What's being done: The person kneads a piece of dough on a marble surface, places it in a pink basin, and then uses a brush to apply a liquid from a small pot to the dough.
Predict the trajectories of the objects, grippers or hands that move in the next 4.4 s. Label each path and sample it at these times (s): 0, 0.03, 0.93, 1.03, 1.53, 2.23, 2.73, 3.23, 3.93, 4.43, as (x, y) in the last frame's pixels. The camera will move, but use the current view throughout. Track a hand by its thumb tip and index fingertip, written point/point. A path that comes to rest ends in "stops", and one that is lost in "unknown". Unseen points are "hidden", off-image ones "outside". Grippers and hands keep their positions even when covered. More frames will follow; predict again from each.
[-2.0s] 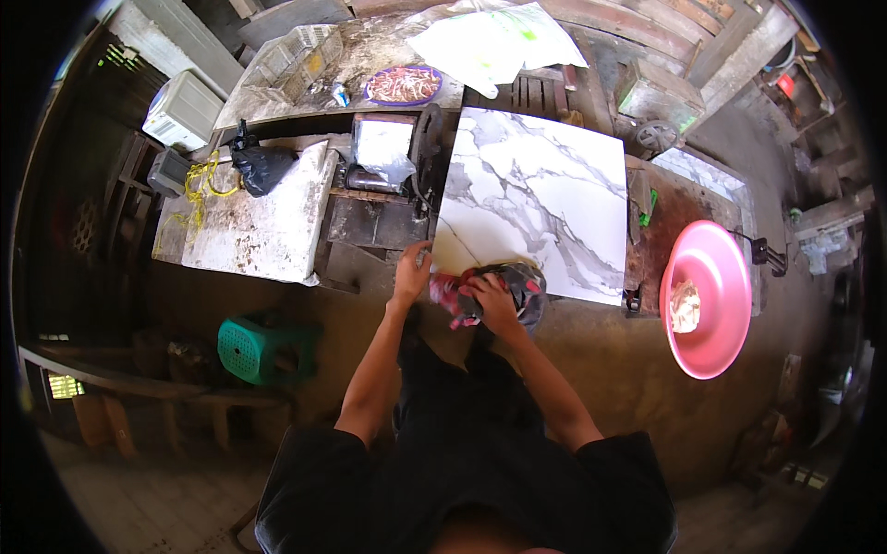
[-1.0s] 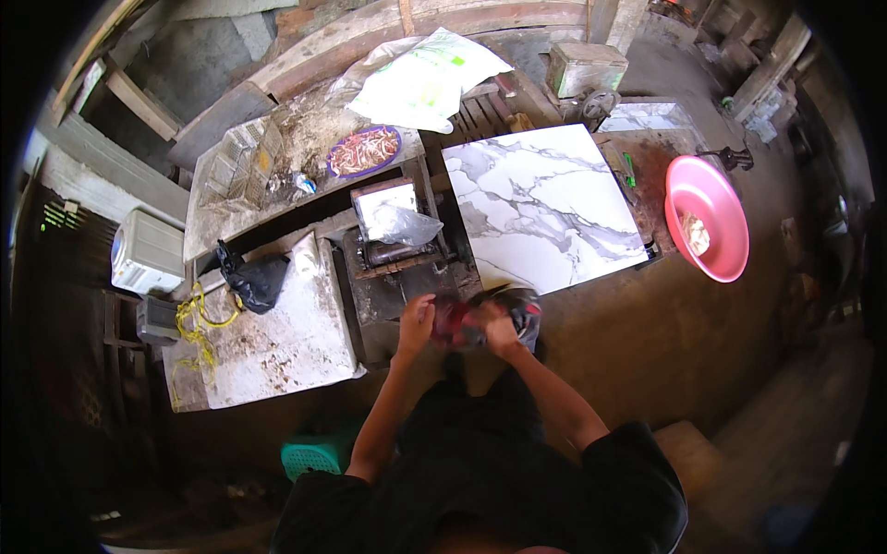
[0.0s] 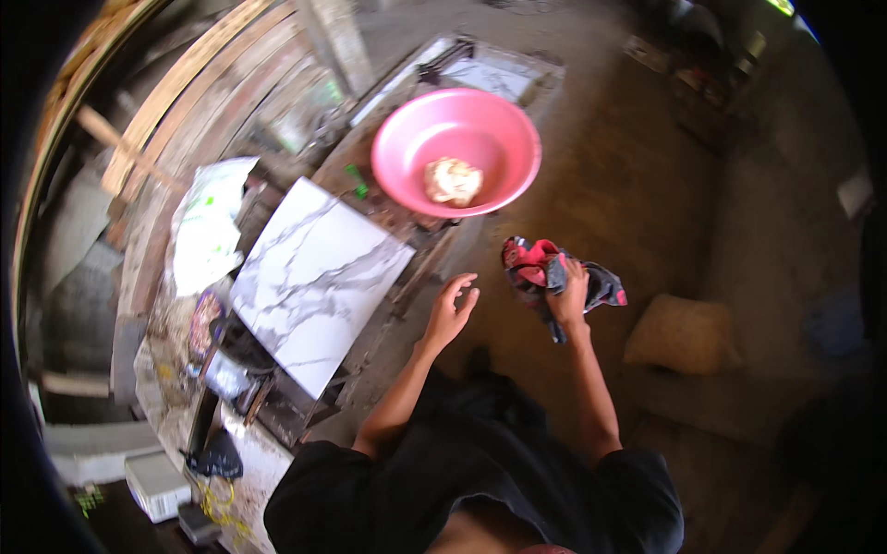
red and grey cloth: (554, 281) (556, 282) (616, 163) (614, 154) (604, 121) (571, 94) (522, 96) (508, 97) stops
left hand: (480, 298)/(475, 278) (494, 295)/(487, 270) (582, 226)/(583, 189) (580, 220)/(578, 184) (582, 185)/(572, 149) (547, 126)/(537, 119) (528, 134)/(520, 139) (527, 196)/(516, 207) (531, 278)/(520, 288) (497, 323)/(486, 328)
right hand: (547, 288)/(550, 264) (548, 289)/(551, 265) (587, 204)/(635, 171) (585, 197)/(638, 167) (585, 180)/(582, 137) (568, 138)/(557, 113) (519, 138)/(496, 121) (516, 193)/(511, 189) (503, 264)/(487, 269) (476, 293)/(459, 291)

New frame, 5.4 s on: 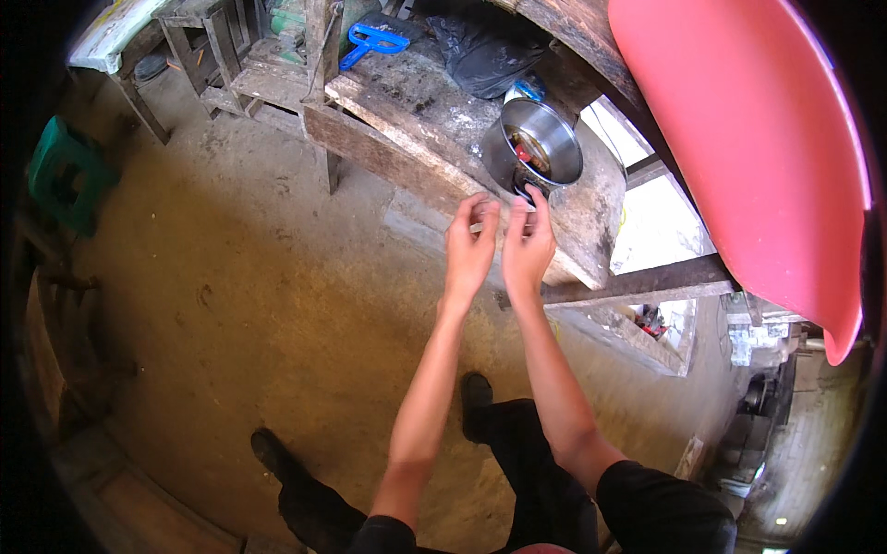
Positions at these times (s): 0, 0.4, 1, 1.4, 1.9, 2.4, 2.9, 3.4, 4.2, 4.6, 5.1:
small metal pot with black handle: (534, 147) (522, 150) (389, 209) (295, 196) (353, 161) (385, 111) (415, 85) (413, 71) (379, 97) (380, 85) (383, 109)
red-handled brush: (525, 152) (525, 152) (348, 235) (232, 201) (278, 118) outside outside outside outside (393, 0) (393, 23)
left hand: (496, 210)/(490, 202) (494, 196)/(496, 210) (371, 290)/(375, 301) (268, 297)/(261, 313) (267, 229)/(252, 239) (298, 155)/(280, 158) (324, 132)/(303, 126) (328, 119)/(304, 119) (307, 138)/(282, 137) (311, 131)/(284, 127) (309, 127)/(288, 127)
right hand: (510, 212)/(523, 198) (511, 197)/(502, 215) (388, 302)/(392, 319) (292, 318)/(301, 305) (318, 206)/(318, 161) (414, 114)/(419, 99) (448, 108)/(455, 82) (454, 98)/(461, 72) (398, 125)/(399, 98) (399, 128)/(397, 105) (410, 147)/(404, 118)

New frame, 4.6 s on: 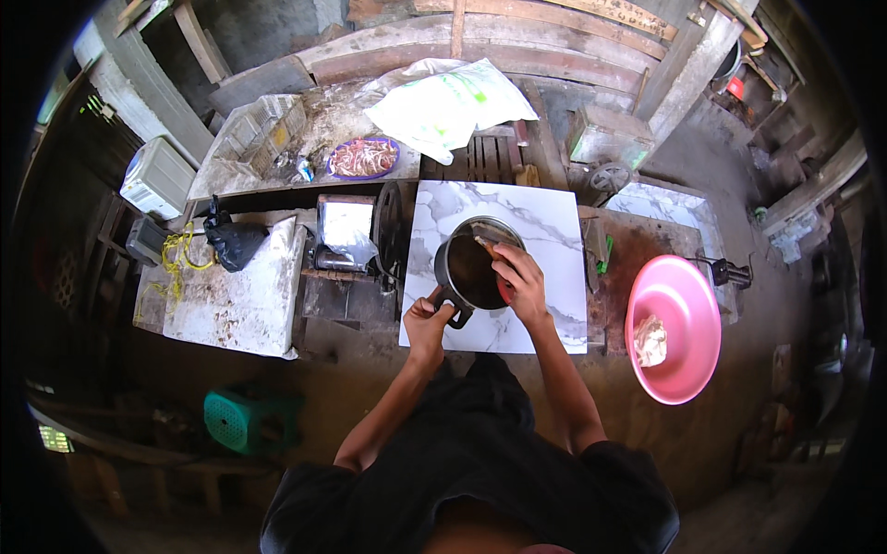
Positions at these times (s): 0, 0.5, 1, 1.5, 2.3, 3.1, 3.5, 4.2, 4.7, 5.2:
small metal pot with black handle: (480, 265) (487, 274) (475, 270) (428, 271) (390, 300) (391, 302) (375, 312) (396, 287) (402, 276) (423, 270)
red-handled brush: (496, 259) (503, 268) (507, 272) (513, 282) (472, 350) (477, 285) (467, 348) (496, 303) (492, 356) (501, 352)
left hand: (451, 309)/(433, 315) (444, 304)/(429, 310) (431, 301)/(418, 307) (396, 318)/(387, 328) (366, 357)/(360, 369) (362, 359)/(359, 366) (354, 371)/(352, 382) (365, 343)/(359, 354) (369, 326)/(365, 335) (381, 312)/(383, 310)
right hand: (502, 281)/(497, 272) (514, 287)/(504, 276) (509, 294)/(507, 287) (516, 306)/(510, 292) (486, 369)/(470, 365) (487, 310)/(472, 296) (484, 369)/(467, 362) (510, 325)/(498, 313) (505, 382)/(490, 368) (508, 386)/(496, 372)

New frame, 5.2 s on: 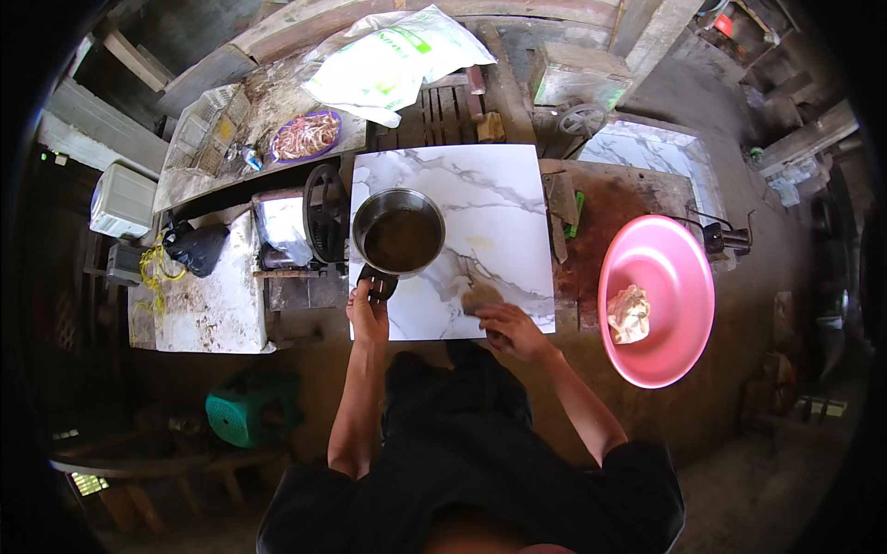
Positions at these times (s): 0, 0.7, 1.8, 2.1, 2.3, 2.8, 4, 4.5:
small metal pot with black handle: (398, 233) (437, 229) (505, 288) (516, 315) (522, 322) (528, 312) (525, 214) (528, 213)
red-handled brush: (488, 309) (518, 303) (500, 308) (509, 332) (517, 336) (526, 323) (523, 222) (521, 220)
left hand: (359, 282)/(362, 279) (398, 273)/(388, 283) (444, 307)/(431, 310) (457, 328)/(447, 332) (469, 338)/(458, 346) (481, 339)/(477, 331) (491, 247)/(473, 228) (494, 251)/(480, 236)
right hand: (499, 343)/(484, 330) (520, 335)/(513, 320) (550, 316)/(571, 302) (544, 340)/(555, 329) (553, 344)/(559, 334) (557, 333)/(561, 323) (541, 248)/(554, 238) (528, 257)/(539, 242)

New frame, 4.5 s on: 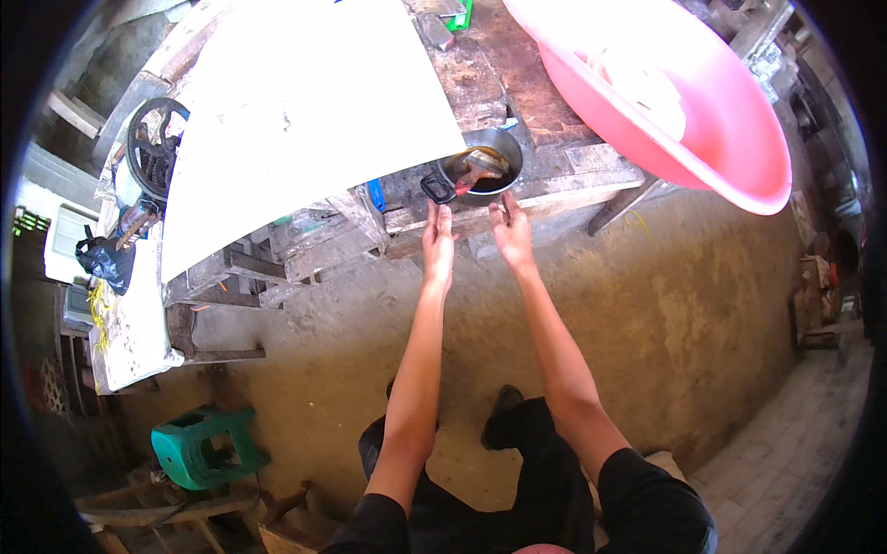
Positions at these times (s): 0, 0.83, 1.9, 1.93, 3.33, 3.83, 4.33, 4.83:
lump of dough: (640, 94) (640, 94) (546, 259) (547, 261) (529, 231) (515, 238) (497, 241) (514, 268)
left hand: (448, 211)/(433, 204) (484, 264)/(481, 257) (529, 274)/(551, 243) (527, 275)/(549, 244) (480, 159)/(495, 201) (498, 168)/(509, 155) (504, 237)/(475, 187) (512, 311)/(509, 235)
right hand: (496, 212)/(505, 193) (532, 271)/(533, 252) (550, 286)/(555, 258) (551, 285)/(557, 257) (560, 214)/(558, 184) (525, 228)/(520, 200) (513, 254)/(516, 223) (518, 309)/(517, 237)

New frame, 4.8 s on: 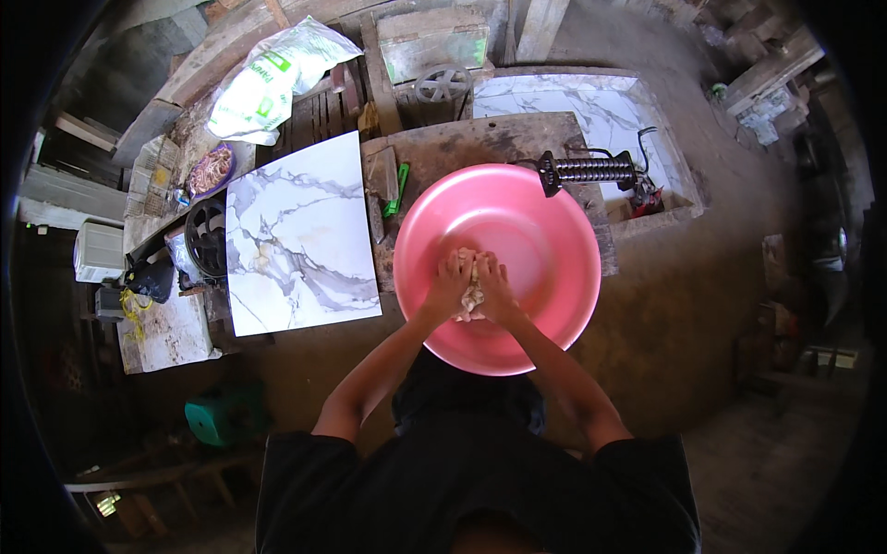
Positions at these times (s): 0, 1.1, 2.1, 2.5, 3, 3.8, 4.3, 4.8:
lump of dough: (470, 285) (480, 266) (467, 289) (461, 276) (478, 268) (403, 257) (360, 245) (383, 268)
left hand: (466, 318)/(469, 259) (467, 268)/(481, 240) (478, 304)/(461, 258) (474, 288)/(457, 253) (479, 292)/(460, 251) (430, 278)/(383, 241) (381, 259)/(354, 234) (366, 252)/(383, 262)
right hand: (471, 317)/(475, 261) (492, 269)/(487, 246) (484, 317)/(468, 266) (473, 297)/(465, 254) (488, 295)/(486, 255) (428, 251)/(411, 227) (388, 245)/(366, 236) (387, 262)/(393, 260)

